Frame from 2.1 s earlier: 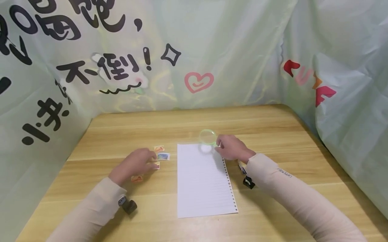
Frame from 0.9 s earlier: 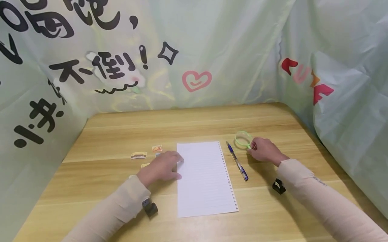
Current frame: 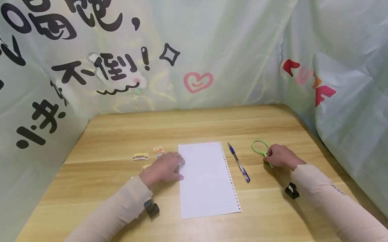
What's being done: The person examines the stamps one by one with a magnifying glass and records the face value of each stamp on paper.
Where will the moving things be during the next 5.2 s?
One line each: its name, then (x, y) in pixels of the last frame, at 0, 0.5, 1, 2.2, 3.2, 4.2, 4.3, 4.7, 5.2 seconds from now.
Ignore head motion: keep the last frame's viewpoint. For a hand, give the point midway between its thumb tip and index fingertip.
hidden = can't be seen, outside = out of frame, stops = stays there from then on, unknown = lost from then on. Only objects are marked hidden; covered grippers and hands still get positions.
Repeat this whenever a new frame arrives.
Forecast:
blue pen: (239, 163) (239, 163) (239, 163) (239, 163) (221, 157) (231, 143) (228, 143) (221, 142) (211, 141)
right hand: (271, 161) (270, 163) (265, 152) (236, 154) (229, 147) (219, 142) (217, 143) (210, 144) (202, 145)

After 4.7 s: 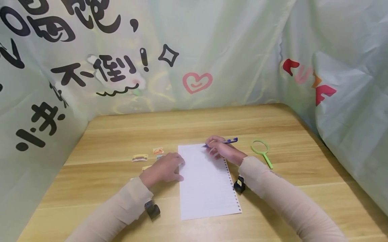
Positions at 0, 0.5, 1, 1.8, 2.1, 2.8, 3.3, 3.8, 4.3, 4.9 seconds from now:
blue pen: (221, 143) (211, 142) (209, 143) (210, 143) (210, 143) (213, 142) (212, 143) (215, 143) stops
right hand: (209, 144) (201, 146) (201, 146) (202, 148) (202, 148) (204, 145) (203, 147) (206, 149) stops

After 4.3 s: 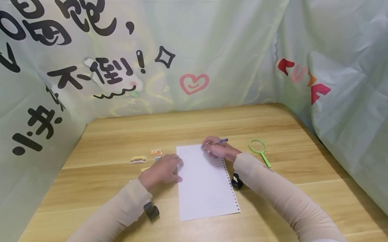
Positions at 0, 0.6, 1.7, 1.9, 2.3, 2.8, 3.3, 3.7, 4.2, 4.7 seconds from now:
blue pen: (215, 143) (213, 143) (232, 153) (234, 157) (237, 163) (237, 166) (239, 166) stops
left hand: (185, 173) (185, 174) (185, 173) (184, 174) (185, 173) (185, 173) (185, 173) (184, 173) (170, 163) (148, 159)
right hand: (206, 147) (204, 147) (228, 148) (233, 151) (234, 152) (235, 153) (238, 155) (242, 150) (255, 151) (264, 156)

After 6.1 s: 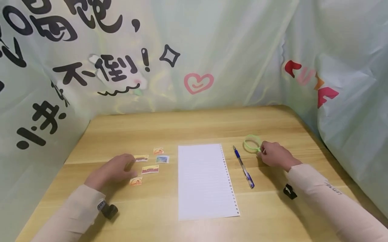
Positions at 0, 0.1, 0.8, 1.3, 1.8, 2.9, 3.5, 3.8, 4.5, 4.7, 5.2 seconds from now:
green magnifying glass: (255, 146) (250, 145) (215, 140) (192, 145) (170, 152) (145, 158) (153, 149) (167, 142) (211, 139) (223, 139) (252, 147)
right hand: (263, 153) (259, 151) (224, 147) (202, 151) (180, 159) (159, 163) (165, 155) (179, 149) (221, 146) (234, 147) (261, 156)

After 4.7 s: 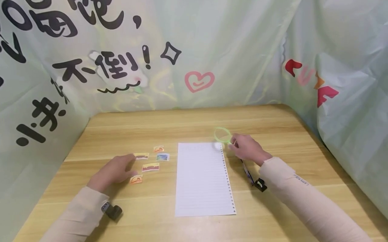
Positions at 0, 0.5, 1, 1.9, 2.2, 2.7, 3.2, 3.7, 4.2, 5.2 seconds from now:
green magnifying glass: (225, 137) (253, 145) (261, 152) stops
blue pen: (245, 167) (245, 167) (245, 167) (245, 167) (245, 167) (245, 167) (244, 163) (233, 159) (225, 151) (226, 139)
left hand: (138, 168) (138, 167) (138, 167) (141, 161) (160, 159) (186, 169) (190, 176) stops
right hand: (234, 145) (261, 154) (270, 163) (268, 156) (258, 154) (243, 155) (241, 154) (233, 149) (229, 148) (214, 143)

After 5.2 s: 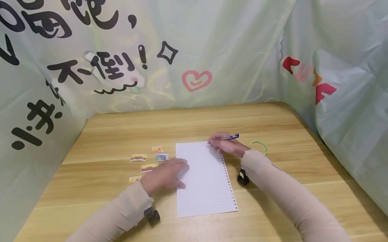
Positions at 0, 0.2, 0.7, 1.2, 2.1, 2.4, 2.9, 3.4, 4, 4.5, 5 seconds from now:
blue pen: (224, 140) (222, 138) (221, 138) (223, 139) (224, 140) (224, 140) (225, 139) (226, 140) (228, 138) (232, 140) (238, 150)
right hand: (212, 142) (212, 142) (211, 145) (214, 144) (215, 144) (215, 144) (216, 145) (217, 143) (220, 143) (223, 143) (231, 148)

